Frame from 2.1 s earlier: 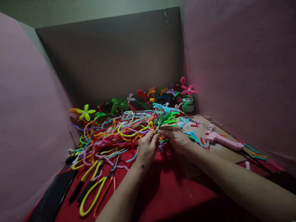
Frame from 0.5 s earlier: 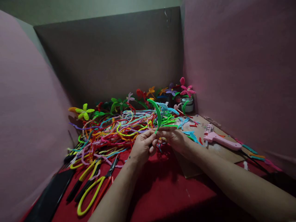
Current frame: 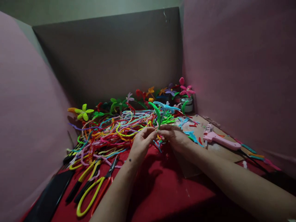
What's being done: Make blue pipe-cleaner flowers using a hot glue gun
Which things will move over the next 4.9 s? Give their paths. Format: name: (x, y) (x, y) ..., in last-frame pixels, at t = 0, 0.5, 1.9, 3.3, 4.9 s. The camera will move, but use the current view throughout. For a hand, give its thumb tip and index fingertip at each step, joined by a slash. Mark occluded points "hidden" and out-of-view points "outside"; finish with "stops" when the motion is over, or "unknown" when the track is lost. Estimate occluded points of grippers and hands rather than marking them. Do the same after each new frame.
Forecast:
blue pipe-cleaner flower with green leaf: (161, 113) (149, 120) (149, 120) (148, 120) (145, 121)
left hand: (159, 132)/(158, 132) (157, 134)/(155, 138) unknown
right hand: (157, 132)/(157, 132) (152, 141)/(152, 142) (155, 143)/(155, 147) stops

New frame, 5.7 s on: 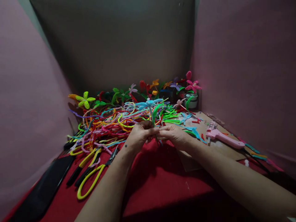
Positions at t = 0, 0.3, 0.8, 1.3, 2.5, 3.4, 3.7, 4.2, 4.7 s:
blue pipe-cleaner flower with green leaf: (152, 111) (147, 114) (148, 111) (148, 111) (157, 107) (160, 102) (160, 101) (159, 102) (147, 107)
left hand: (160, 129)/(155, 133) (159, 132)/(157, 135) (160, 127)/(157, 133) (160, 129)/(155, 132) (155, 124)/(154, 125) (152, 122)/(150, 128) (150, 122)/(147, 120) (154, 121)/(152, 122) (159, 126)/(155, 130)

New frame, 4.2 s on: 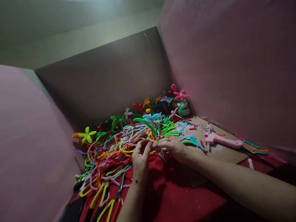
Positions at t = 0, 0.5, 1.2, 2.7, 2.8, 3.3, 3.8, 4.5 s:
blue pipe-cleaner flower with green leaf: (152, 123) (142, 131) (144, 134) (149, 133) (148, 133) (145, 141) stops
red and yellow handled scissors: (116, 202) (116, 202) (116, 202) (116, 202) (116, 202) (116, 202) (118, 211) (109, 221)
tape roll with perforated white core: (165, 149) hidden hidden (167, 161) stops
left hand: (151, 144)/(150, 143) (156, 147)/(154, 152) (155, 149)/(154, 153) (153, 151)/(156, 148) (153, 151)/(155, 147) (145, 153)/(145, 158) (116, 216)/(114, 213) (117, 221)/(111, 208)
right hand: (158, 146)/(155, 149) (156, 155)/(158, 161) (158, 159)/(159, 163) (155, 158)/(157, 167) (154, 155)/(158, 165) (156, 155)/(161, 161) stops

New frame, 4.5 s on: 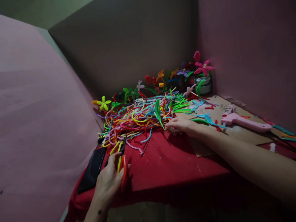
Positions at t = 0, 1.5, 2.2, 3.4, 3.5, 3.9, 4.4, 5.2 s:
blue pipe-cleaner flower with green leaf: (155, 112) (154, 111) (158, 112) (157, 113) (157, 113) (157, 114) (156, 114) (152, 105)
red and yellow handled scissors: (123, 162) (166, 155) (161, 152) (125, 154) stops
tape roll with perforated white core: (175, 130) hidden hidden (170, 128) (169, 128) (172, 137) (178, 145) (178, 141)
left hand: (128, 164)/(124, 156) (173, 154)/(173, 145) (173, 151)/(168, 154) (162, 129)/(161, 133) (162, 130)/(161, 134) (163, 138)/(160, 139) (164, 126)/(159, 133) (163, 121)/(159, 126)
right hand: (164, 125)/(167, 132) (166, 129)/(167, 131) (167, 129)/(167, 132) (163, 131)/(161, 132) (162, 132)/(160, 130) (162, 136)/(160, 134) (174, 153)/(176, 147) (162, 130)/(164, 134)

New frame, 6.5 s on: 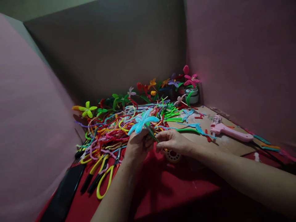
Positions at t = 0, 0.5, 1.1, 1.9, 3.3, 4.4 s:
blue pipe-cleaner flower with green leaf: (145, 123) (148, 126) (150, 124) (155, 124) (156, 121) (154, 117)
right hand: (156, 148)/(157, 148) (156, 145)/(157, 149) (157, 147)/(160, 153) (157, 141)/(158, 144) (157, 138)/(159, 145) (157, 137)/(157, 142)

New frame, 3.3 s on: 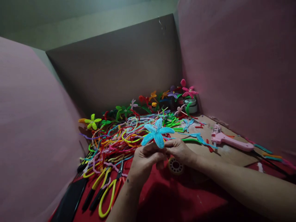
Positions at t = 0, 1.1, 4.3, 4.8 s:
blue pipe-cleaner flower with green leaf: (158, 133) (156, 128) (182, 106) (182, 106)
left hand: (163, 154)/(164, 154) (140, 143)/(143, 139) unknown
right hand: (160, 149)/(161, 156) (160, 148)/(160, 153) (147, 176)/(144, 165) (167, 131)/(162, 127)

